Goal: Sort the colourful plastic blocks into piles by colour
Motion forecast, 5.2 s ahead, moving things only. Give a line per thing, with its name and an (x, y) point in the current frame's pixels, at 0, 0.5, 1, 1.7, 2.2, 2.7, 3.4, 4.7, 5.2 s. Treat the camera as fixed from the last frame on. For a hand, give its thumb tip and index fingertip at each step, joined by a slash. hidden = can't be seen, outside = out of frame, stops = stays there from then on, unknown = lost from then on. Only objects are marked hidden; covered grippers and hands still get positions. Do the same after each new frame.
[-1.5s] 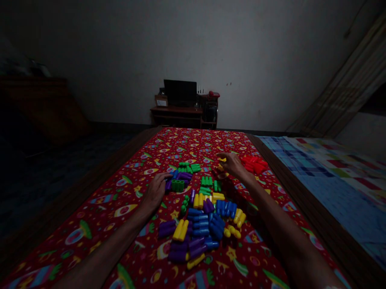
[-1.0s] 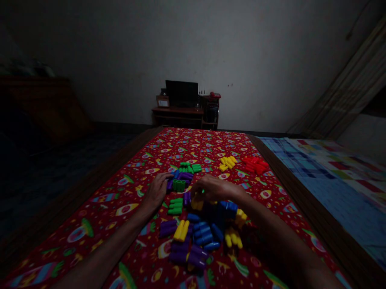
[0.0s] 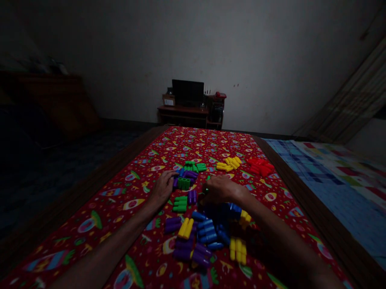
yellow plastic block: (206, 202) (204, 205) (218, 167) hidden hidden hidden hidden hidden hidden
yellow plastic block: (224, 197) (224, 197) (224, 197) (224, 197) (224, 197) (229, 184) (234, 169) (235, 173) (235, 173)
right hand: (204, 202)/(209, 197) (205, 201)/(206, 204) (217, 163)/(216, 165) (217, 169)/(214, 165) (222, 162)/(219, 161) (218, 199)/(218, 196) (231, 158)/(229, 157) (234, 158)/(233, 159) (192, 264)/(186, 257)

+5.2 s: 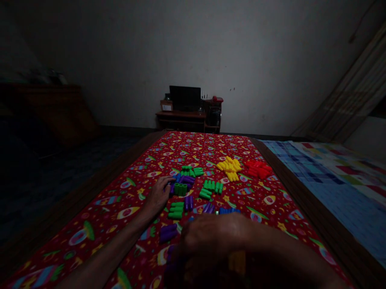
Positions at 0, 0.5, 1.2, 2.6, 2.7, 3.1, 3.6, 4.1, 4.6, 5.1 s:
yellow plastic block: (181, 238) (181, 238) (181, 238) (181, 238) (181, 238) (194, 179) (228, 164) hidden hidden hidden
wide yellow plastic block: (237, 262) (237, 262) (236, 253) (186, 203) (186, 203) (186, 203) (190, 205) (184, 194) (217, 165) (228, 161)
yellow plastic block: hidden hidden (237, 222) (229, 162) hidden hidden hidden hidden hidden hidden
purple plastic block: (168, 233) (167, 226) (160, 222) stops
purple plastic block: (173, 257) (178, 235) (183, 211) hidden hidden hidden hidden hidden hidden hidden
green plastic block: (176, 210) (177, 200) (177, 199) hidden hidden hidden hidden hidden hidden hidden
left hand: (169, 185)/(175, 181) (169, 184)/(176, 181) outside (166, 181)/(170, 174) (167, 182)/(171, 173) (168, 182)/(173, 174) (190, 203)/(189, 203) (187, 195)/(187, 193) (170, 177)/(174, 175) (174, 182)/(178, 173)
right hand: (187, 275)/(181, 268) (190, 225)/(180, 212) (245, 268)/(232, 225) (232, 160)/(226, 154) (231, 155)/(224, 152) (194, 181)/(187, 176) (231, 164)/(226, 159) (196, 188)/(187, 186) (215, 168)/(213, 164) (231, 161)/(230, 159)

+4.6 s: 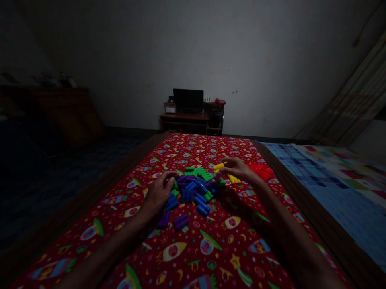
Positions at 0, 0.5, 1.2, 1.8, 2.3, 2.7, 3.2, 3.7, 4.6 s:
wide yellow plastic block: (219, 167) (230, 163) hidden hidden hidden hidden hidden hidden hidden
green plastic block: hidden hidden hidden hidden hidden (194, 195) (206, 190) (274, 196) (312, 247)
left hand: (174, 178)/(178, 176) (178, 183)/(182, 175) (164, 180)/(168, 175) (175, 187)/(181, 178) (170, 181)/(175, 173) (175, 185)/(182, 179) (176, 188)/(183, 188) (177, 188)/(172, 188) (187, 195)/(192, 188)
right hand: (218, 171)/(216, 166) (233, 163)/(232, 162) (212, 182)/(205, 177) (202, 181)/(198, 179) (191, 173)/(190, 171) (201, 192)/(195, 180) (214, 182)/(213, 181) (277, 194)/(280, 193) (266, 192)/(264, 192)

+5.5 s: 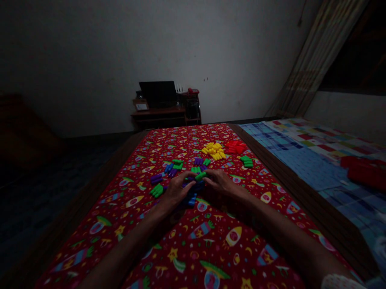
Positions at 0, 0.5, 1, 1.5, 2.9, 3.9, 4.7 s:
green plastic block: (201, 176) (244, 159) (249, 164) hidden hidden hidden hidden
green plastic block: (196, 169) (196, 169) (196, 169) (210, 159) hidden hidden hidden
left hand: (195, 182)/(197, 176) (165, 175)/(166, 174) (167, 187)/(172, 182) (175, 176)/(179, 174) (176, 179)/(180, 175) (183, 176)/(181, 166) (202, 178)/(203, 172)
right hand: (204, 179)/(201, 179) (242, 162)/(247, 168) (207, 167)/(202, 166) (208, 163)/(207, 155) (215, 169)/(216, 175) (230, 156)/(229, 156) (251, 154)/(249, 153)

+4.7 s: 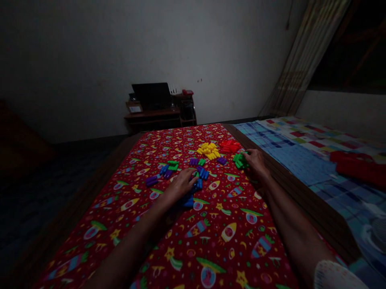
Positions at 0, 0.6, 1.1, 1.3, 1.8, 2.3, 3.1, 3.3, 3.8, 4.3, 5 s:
green plastic block: (197, 174) (197, 167) (216, 158) (231, 160) hidden hidden hidden hidden hidden hidden hidden
green plastic block: (173, 163) (173, 163) (173, 163) (173, 163) (173, 163) (175, 164) (193, 163) (195, 167) hidden hidden hidden
green plastic block: (173, 168) (173, 168) (173, 168) (173, 168) (173, 168) (173, 168) (192, 168) (192, 170) (193, 174) (194, 166) (236, 156)
left hand: (197, 178)/(198, 173) (198, 169)/(197, 160) (197, 167)/(200, 163) (200, 172)/(204, 171) (172, 168)/(171, 161) (175, 171)/(175, 165) (193, 171)/(190, 165) (196, 180)/(195, 170) (194, 179)/(195, 173) (193, 167)/(190, 162) (206, 185)/(212, 177)
right hand: (244, 153)/(243, 152) (200, 174)/(196, 168) (216, 162)/(215, 161) (230, 162)/(230, 160) (218, 159)/(216, 161) (204, 163)/(202, 159) (201, 154)/(198, 156) (189, 172)/(187, 173) (231, 158)/(229, 159) (198, 166)/(192, 164) (237, 158)/(237, 157)

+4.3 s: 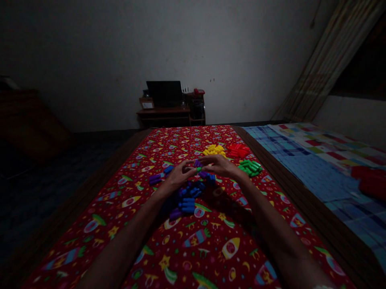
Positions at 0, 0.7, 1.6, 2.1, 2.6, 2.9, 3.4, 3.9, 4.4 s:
green plastic block: (199, 169) (245, 162) hidden hidden hidden hidden hidden hidden hidden
purple plastic block: (229, 165) (229, 165) (227, 165) (214, 172) hidden hidden hidden hidden hidden
left hand: (198, 170)/(196, 164) (210, 190)/(217, 181) (212, 190)/(216, 183) (209, 198)/(210, 192) (197, 205)/(198, 199) (181, 186)/(184, 184) (173, 184)/(173, 178) (182, 181)/(181, 180) (188, 185)/(188, 184)
right hand: (203, 168)/(197, 165) (245, 163)/(246, 162) (227, 163)/(227, 160) (216, 169)/(212, 166) (196, 178)/(193, 178) (206, 172)/(204, 175) (193, 178)/(188, 176) (199, 170)/(197, 173) (189, 168)/(188, 168)

